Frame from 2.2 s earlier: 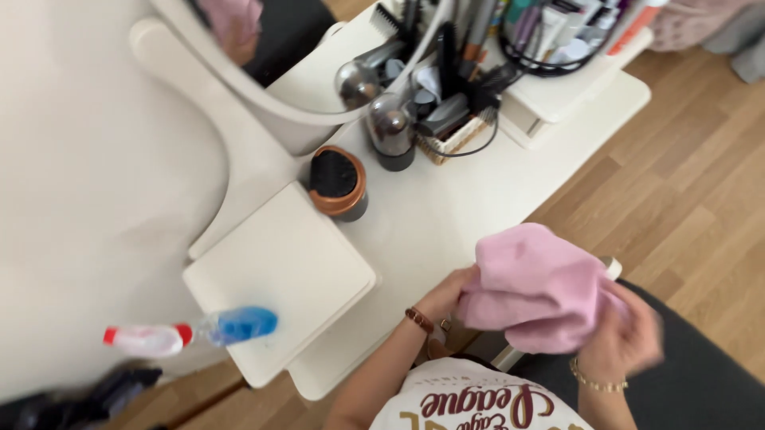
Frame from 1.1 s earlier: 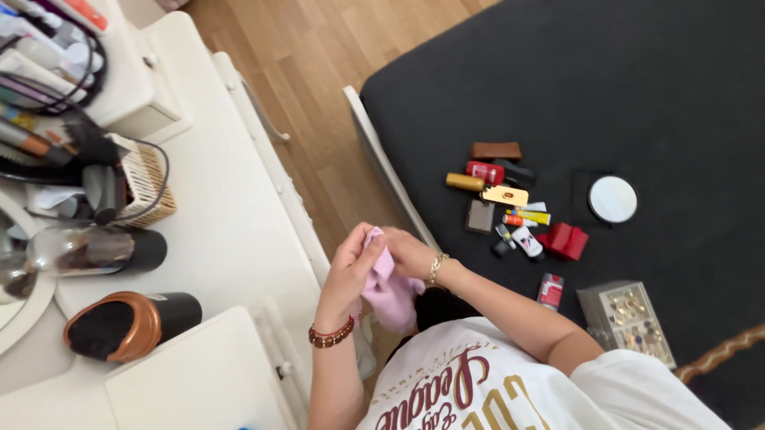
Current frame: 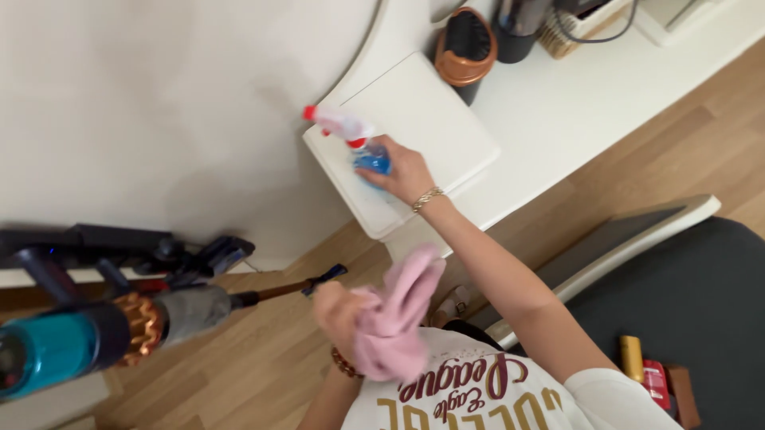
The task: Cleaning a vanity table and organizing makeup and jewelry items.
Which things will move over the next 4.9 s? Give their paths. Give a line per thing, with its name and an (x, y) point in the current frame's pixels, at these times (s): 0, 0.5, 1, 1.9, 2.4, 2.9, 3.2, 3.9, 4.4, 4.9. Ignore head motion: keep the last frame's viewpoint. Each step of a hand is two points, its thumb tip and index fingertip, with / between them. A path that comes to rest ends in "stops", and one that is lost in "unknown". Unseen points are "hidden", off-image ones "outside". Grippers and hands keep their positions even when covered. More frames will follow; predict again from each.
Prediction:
pink cleaning cloth: (398, 317) (278, 248) (392, 145) (332, 94) (355, 66) outside (611, 409) outside outside outside
spray bottle of blue cleaner: (361, 146) (553, 124) (558, 147) (626, 21) stops
left hand: (376, 305)/(362, 297) (335, 192)/(334, 186) (431, 123)/(445, 110) (352, 59)/(351, 41) (366, 54)/(375, 50) outside outside (509, 357)/(497, 356) (581, 368)/(569, 367) (623, 429)/(594, 406)
right hand: (361, 173)/(373, 145) (518, 136)/(552, 123) (527, 149)/(557, 145) (511, 199)/(567, 183) (549, 313)/(583, 323) (549, 337)/(587, 328) (522, 399)/(533, 387) (566, 412)/(577, 419) outside outside

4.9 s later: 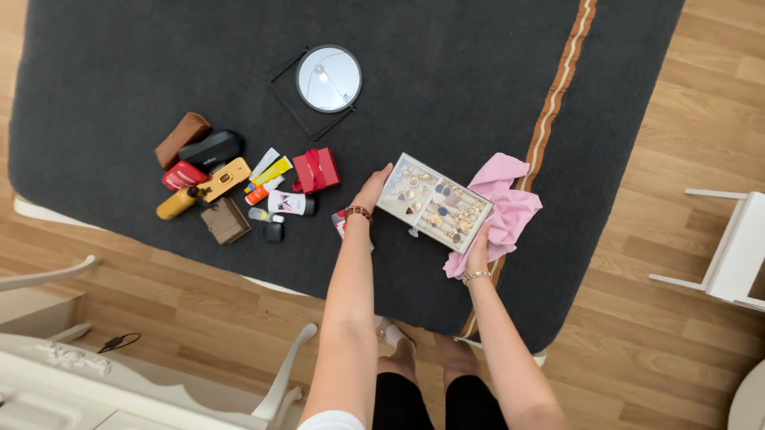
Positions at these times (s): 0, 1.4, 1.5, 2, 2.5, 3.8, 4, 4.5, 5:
pink cleaning cloth: (502, 209) (440, 389) (439, 419) outside outside outside outside outside outside
clear-lidded jewelry box: (434, 203) outside outside outside outside outside outside outside outside
left hand: (390, 163)/(393, 175) outside outside outside outside outside outside outside outside
right hand: (490, 222)/(489, 217) (465, 396)/(438, 378) (472, 408)/(439, 401) outside outside outside outside outside outside

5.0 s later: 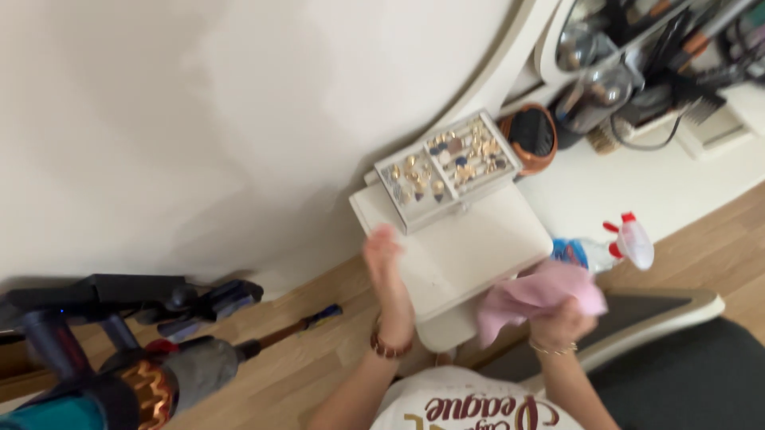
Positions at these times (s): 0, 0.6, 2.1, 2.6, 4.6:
pink cleaning cloth: (540, 296) (485, 272) (447, 276) (404, 309) outside
left hand: (403, 251)/(397, 235) (423, 279)/(421, 268) (417, 317)/(367, 285) (395, 339)/(388, 316) outside
right hand: (560, 301)/(541, 291) (495, 228)/(516, 212) (412, 278)/(419, 274) (431, 307)/(445, 287) outside

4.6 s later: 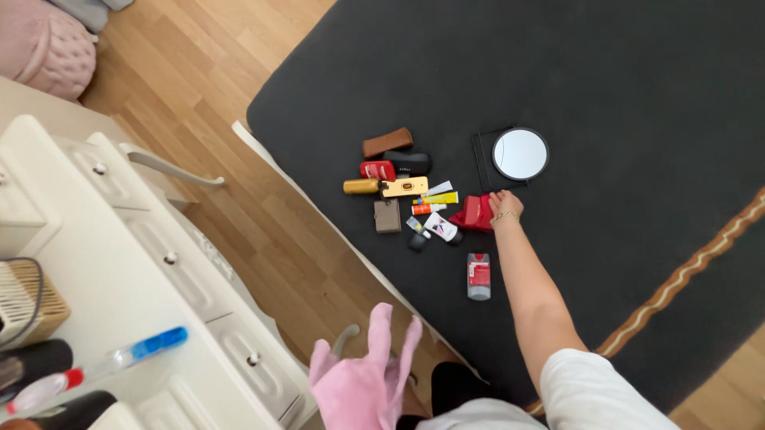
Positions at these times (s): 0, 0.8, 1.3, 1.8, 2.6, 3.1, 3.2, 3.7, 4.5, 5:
pink cleaning cloth: (362, 380) (342, 382) outside outside outside outside outside outside outside outside
round black-framed stand mirror: (520, 154) (500, 127) (389, 391) outside outside outside outside outside outside outside
left hand: (390, 378)/(377, 341) (405, 379)/(395, 352) outside outside outside outside outside outside outside outside
right hand: (503, 188)/(501, 188) (511, 159)/(513, 156) (423, 358)/(404, 359) outside outside outside outside outside outside outside

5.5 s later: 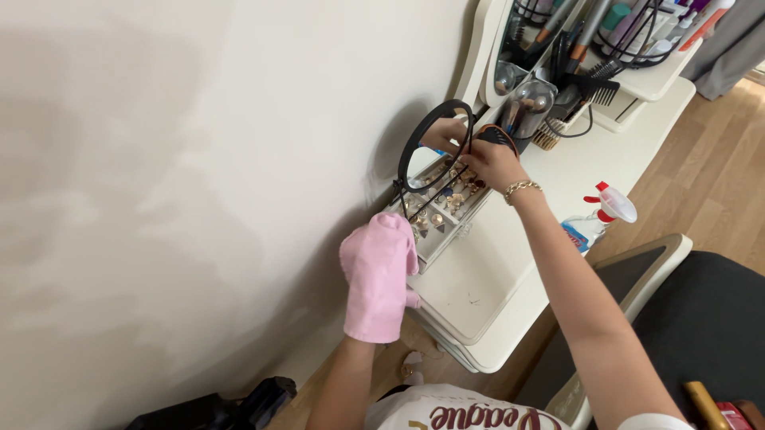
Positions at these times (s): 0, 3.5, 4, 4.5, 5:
pink cleaning cloth: (380, 275) outside outside outside outside
black glasses case: hidden (750, 419) outside stops
left hand: (400, 227)/(405, 246) outside outside outside outside
right hand: (464, 160)/(466, 155) (719, 420)/(747, 428) (671, 408)/(675, 406) outside outside

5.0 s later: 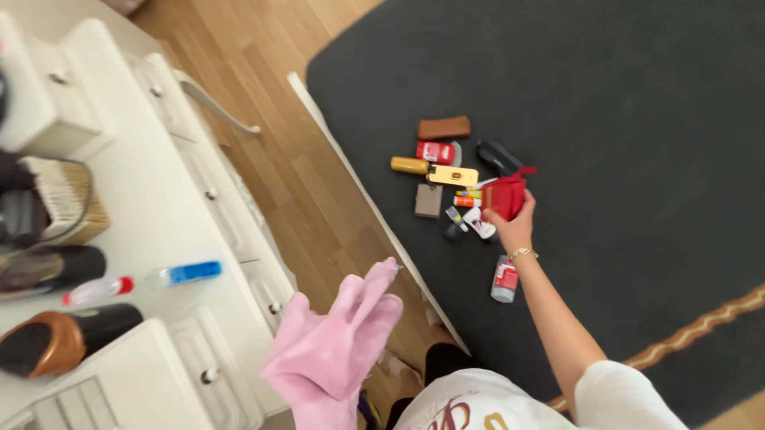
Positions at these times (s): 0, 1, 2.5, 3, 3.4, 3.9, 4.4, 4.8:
pink cleaning cloth: (332, 346) outside outside outside (306, 416) (294, 411) outside outside
red gift box with ribbon: (504, 197) outside outside stops
small gray-brown box: (428, 199) (428, 199) (428, 199) (428, 199) (442, 204) (448, 212) (279, 308) (129, 393)
left hand: (330, 405)/(345, 411) outside outside outside/(328, 383) (354, 395)/(361, 349) (325, 369)/(312, 330) outside outside
right hand: (489, 209)/(526, 190) outside outside (414, 231)/(435, 219) (422, 216)/(459, 207) (436, 223)/(463, 217) (299, 328)/(281, 290) (152, 394)/(100, 384)

